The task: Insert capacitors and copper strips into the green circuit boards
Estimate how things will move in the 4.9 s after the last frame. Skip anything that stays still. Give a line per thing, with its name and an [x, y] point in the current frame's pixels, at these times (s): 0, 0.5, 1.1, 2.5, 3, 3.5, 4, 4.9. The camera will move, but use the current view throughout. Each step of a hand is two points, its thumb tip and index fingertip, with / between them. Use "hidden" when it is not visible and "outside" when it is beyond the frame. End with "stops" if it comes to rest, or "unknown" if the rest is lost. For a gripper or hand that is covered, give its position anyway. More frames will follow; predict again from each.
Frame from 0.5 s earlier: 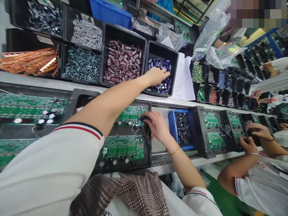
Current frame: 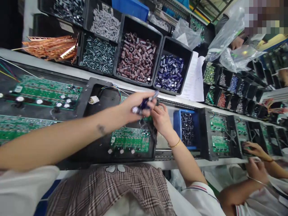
handful of blue capacitors: [144, 106] [133, 141] [131, 162] [136, 139] [135, 136] [136, 142] [129, 143] [122, 183]
blue capacitor: hidden [145, 125] [149, 117] [150, 115] [149, 114] [153, 117] stops
left hand: [156, 93]/[158, 95] [144, 124]/[145, 128] [143, 147]/[146, 152] [146, 125]/[146, 128] [144, 121]/[145, 130] [148, 130]/[151, 134] [141, 130]/[143, 135] [143, 165]/[147, 164]
right hand: [153, 114]/[146, 113] [146, 127]/[142, 124] [152, 120]/[149, 118] [154, 116]/[151, 115] [153, 118]/[150, 113] [156, 120]/[154, 118] [155, 120]/[154, 120] [150, 146]/[145, 142]

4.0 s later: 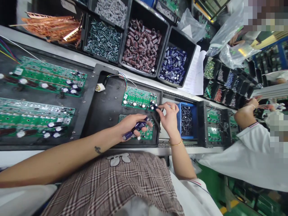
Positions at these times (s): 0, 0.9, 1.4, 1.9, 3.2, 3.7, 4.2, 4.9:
handful of blue capacitors: [136, 128] [131, 163] [132, 162] [133, 160] [136, 163] [136, 159] [138, 156] [139, 163]
left hand: [147, 117]/[149, 121] [150, 148]/[153, 147] [148, 149]/[151, 150] [147, 147]/[148, 148] [150, 151]/[146, 153] [147, 143]/[146, 154] [148, 142]/[144, 154] [152, 148]/[150, 154]
right hand: [158, 109]/[158, 109] [155, 132]/[150, 128] [156, 135]/[147, 131] [153, 141]/[147, 133] [154, 142]/[146, 138] [151, 145]/[144, 139] [154, 149]/[147, 141] [156, 137]/[153, 133]

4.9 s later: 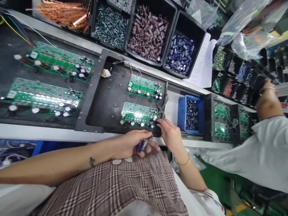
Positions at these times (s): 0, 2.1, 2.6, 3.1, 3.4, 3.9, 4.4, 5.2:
right hand: [159, 125]/[156, 121] [160, 130]/[160, 127] [158, 131]/[155, 127] [178, 95]/[175, 87] [175, 78]/[172, 74] [166, 85]/[165, 84] [162, 86]/[160, 86] [161, 85]/[161, 87]

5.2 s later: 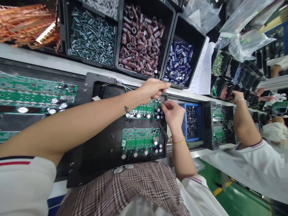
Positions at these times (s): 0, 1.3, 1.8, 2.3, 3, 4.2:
bunch of copper strips: hidden hidden hidden hidden [144, 139] [104, 118]
left hand: [171, 85]/[166, 90] [69, 24]/[47, 12] unknown
right hand: [163, 104]/[162, 105] [174, 148]/[173, 145] [165, 138]/[163, 137] [165, 138]/[163, 138] [164, 137]/[163, 138] [150, 106]/[144, 105]

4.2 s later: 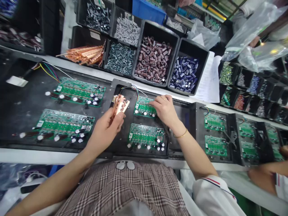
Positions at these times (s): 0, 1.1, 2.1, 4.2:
bunch of copper strips: [119, 106] [116, 112] [126, 115] [101, 114]
copper strip: hidden [155, 120] [152, 109] [152, 109]
left hand: [123, 114]/[123, 117] [125, 115]/[128, 121] [133, 121]/[131, 122] [107, 124]/[101, 121]
right hand: [155, 105]/[151, 105] [159, 112]/[157, 113] [145, 116]/[140, 112] [152, 145]/[147, 144]

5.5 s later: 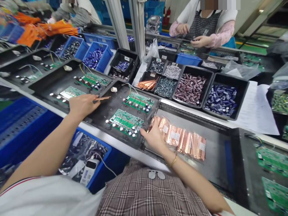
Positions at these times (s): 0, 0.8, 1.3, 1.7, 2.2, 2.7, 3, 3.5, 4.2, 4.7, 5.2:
black tray with two green circuit boards: [270, 177] [280, 184] [218, 151] [184, 132] stops
black tray with two green circuit boards: [70, 85] [87, 88] [87, 88] [87, 88] [87, 88] [87, 88] [87, 88] [87, 88] [87, 88] [87, 88] hidden
bunch of copper strips: [102, 98] hidden hidden [185, 134] [172, 122] [176, 121] [173, 121] [175, 126] [172, 129] hidden hidden
copper strip: hidden hidden hidden hidden hidden hidden hidden hidden hidden [207, 141] [187, 152]
left hand: [101, 101]/[98, 99] [140, 80]/[137, 81] unknown
right hand: [142, 129]/[154, 114] [236, 177]/[248, 176] [179, 149]/[186, 149] [205, 138]/[201, 138] [191, 121]/[187, 121] [194, 122]/[191, 124] [188, 125]/[183, 125] [188, 130]/[183, 127] [191, 150]/[183, 147] [206, 146]/[204, 145] [190, 156]/[182, 150]

